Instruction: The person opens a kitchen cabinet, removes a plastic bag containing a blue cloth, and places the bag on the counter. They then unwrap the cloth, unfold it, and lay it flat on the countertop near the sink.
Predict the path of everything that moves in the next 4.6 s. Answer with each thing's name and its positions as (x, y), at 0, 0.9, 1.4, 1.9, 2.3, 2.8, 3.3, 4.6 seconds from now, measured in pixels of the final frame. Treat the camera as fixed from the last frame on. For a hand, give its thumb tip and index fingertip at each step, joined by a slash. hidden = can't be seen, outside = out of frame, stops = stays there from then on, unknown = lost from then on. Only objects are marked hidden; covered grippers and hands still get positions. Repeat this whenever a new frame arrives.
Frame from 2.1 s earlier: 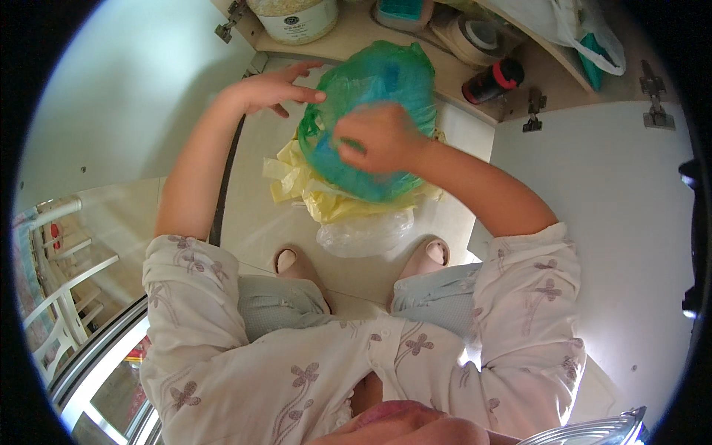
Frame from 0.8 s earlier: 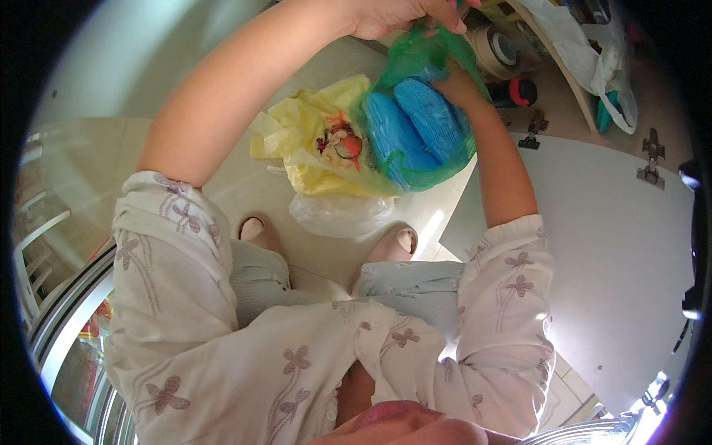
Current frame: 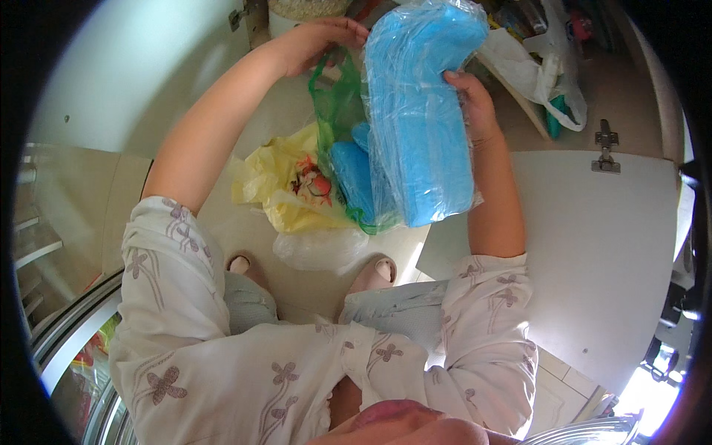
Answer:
green plastic bag: (345, 139) (414, 166) (367, 157) (337, 144) (350, 147) (352, 134) (352, 155) (349, 141)
blue cloth pack in clear wrapper: (423, 111) outside hidden hidden hidden hidden hidden hidden
left hand: (357, 36)/(368, 38) (348, 70)/(366, 19) (337, 76)/(340, 74) (378, 39)/(387, 30) (329, 40)/(343, 35) (354, 16)/(378, 31) (430, 104)/(432, 114) (378, 92)/(380, 95)
right hand: (448, 73)/(419, 61) (465, 57)/outside unknown

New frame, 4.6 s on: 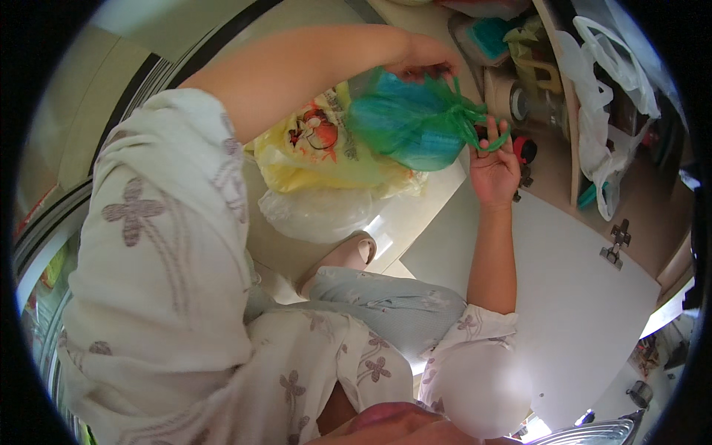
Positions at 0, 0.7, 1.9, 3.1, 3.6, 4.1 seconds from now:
green plastic bag: (412, 122) (413, 114) (409, 113) (413, 116) (421, 115) (449, 55)
left hand: (449, 81)/(447, 84) (421, 87)/(405, 86) (420, 109)/(402, 108) (430, 122)/(423, 108) (463, 105)/(464, 92) (528, 108)/(539, 93)
right hand: (500, 150)/(497, 128) (479, 128)/(477, 129) (482, 36)/(502, 38) outside (448, 119)/(470, 71) (508, 101)/(513, 93)

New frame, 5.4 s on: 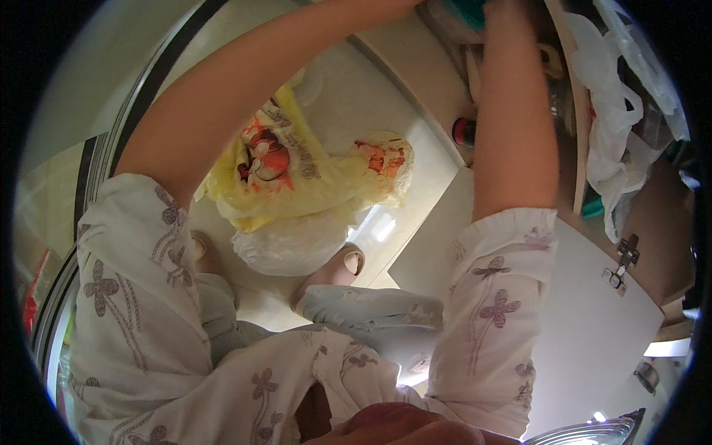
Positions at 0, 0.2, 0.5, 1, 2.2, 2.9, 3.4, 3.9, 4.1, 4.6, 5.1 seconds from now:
yellow printed plastic bag: (273, 161) (273, 161) (273, 161) (281, 171) (467, 60) (404, 55) (473, 80) stops
white plastic bag: (289, 247) (289, 247) (289, 247) (289, 247) (289, 247) (289, 247) (312, 239) (405, 133) (451, 104) (469, 73) (457, 72)
cream bag with orange print: (378, 167) (378, 167) (378, 167) (384, 170) hidden hidden (518, 89) stops
clear plastic bowl: (244, 78) (244, 78) (244, 78) hidden (296, 59) (369, 105) (410, 89) (398, 77) (396, 66) (465, 88) (389, 78)
left hand: outside (382, 4)/outside (308, 64)/(324, 36) (279, 70)/(294, 30) (264, 33)/(257, 27) (336, 32)/(355, 8) (359, 10)/outside (359, 0)/outside outside outside (360, 29)/(354, 17)
right hand: outside outside (436, 14)/(458, 7) (350, 178)/(346, 156) (511, 38)/(526, 33) (506, 25)/(543, 40) (316, 228)/(298, 206) (444, 129)/(444, 108) (485, 104)/(503, 87) (413, 37)/(424, 26) (418, 63)/(427, 43)

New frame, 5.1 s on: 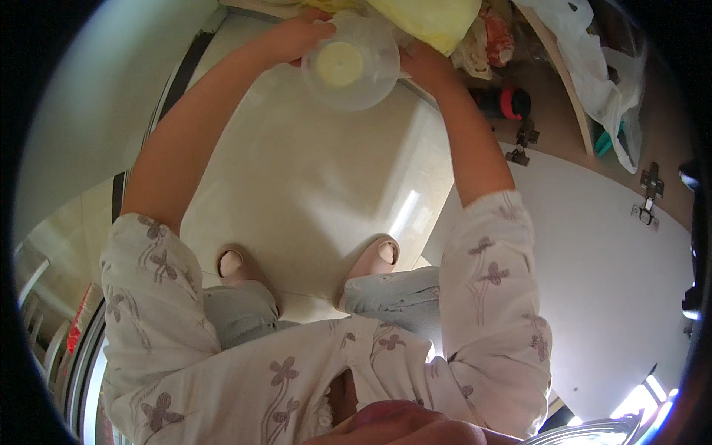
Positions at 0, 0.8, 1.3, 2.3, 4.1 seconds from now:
yellow printed plastic bag: (428, 20) (454, 15) outside outside outside
white plastic bag: (439, 46) (422, 51) (422, 51) (388, 36) (386, 62)
white cabinet door: (595, 278) (595, 278) (595, 278) (595, 278) (577, 168)
left hand: (333, 32)/(327, 23) (381, 62)/outside (395, 17)/(402, 9) (354, 57)/(375, 28) unknown
right hand: (403, 48)/(405, 28) (526, 51)/(522, 45) outside (403, 50)/(405, 39) (654, 239)/(672, 244)

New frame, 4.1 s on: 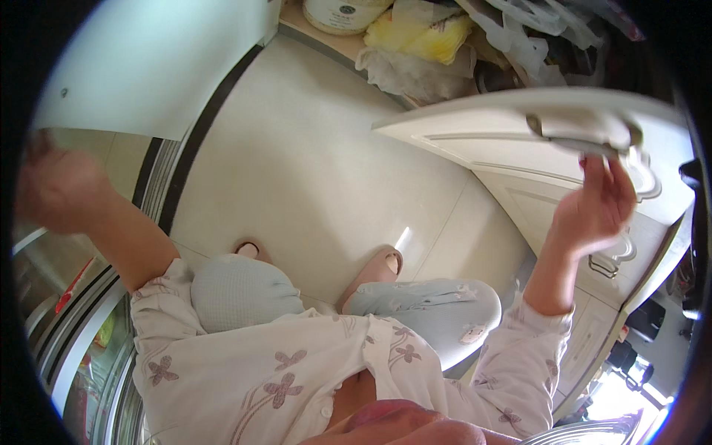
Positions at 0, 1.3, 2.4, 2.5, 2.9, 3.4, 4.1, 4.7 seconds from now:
right hand: (593, 167)/(609, 166) (573, 139)/(583, 134) unknown

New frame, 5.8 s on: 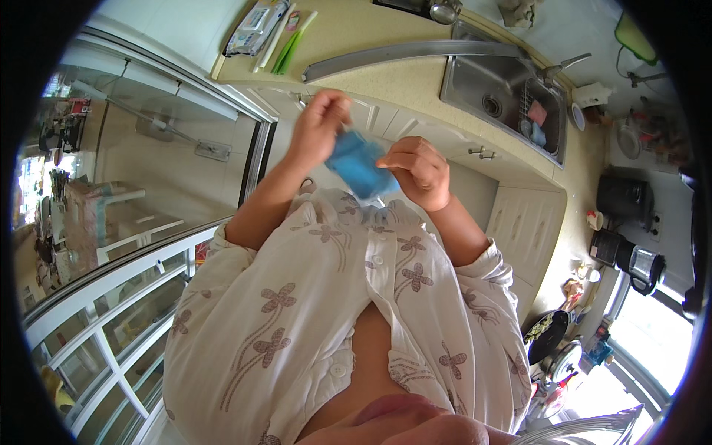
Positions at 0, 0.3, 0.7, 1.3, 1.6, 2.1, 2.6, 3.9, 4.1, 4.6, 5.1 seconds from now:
blue cloth pack in clear wrapper: (359, 164) (313, 105) (300, 96) (290, 20) (300, 19) (308, 18) outside (342, 7) (348, 4) (335, 20) (354, 13)
left hand: (342, 102)/(344, 103) (248, 75)/(253, 71) (258, 71)/(262, 66) (271, 17)/outside (279, 18)/(294, 13) (264, 12)/(276, 11) (239, 8)/(255, 8) (340, 15)/(339, 9) (341, 15)/(340, 14) (338, 24)/(336, 21) (339, 26)/(337, 27)
right hand: (388, 165)/(385, 161) (424, 144)/(430, 139) (357, 105)/(350, 92) (325, 11)/(329, 10) outside outside outside (365, 28)/(356, 20) (366, 29)/(358, 22) (361, 28)/(382, 19) (358, 22)/(363, 11)

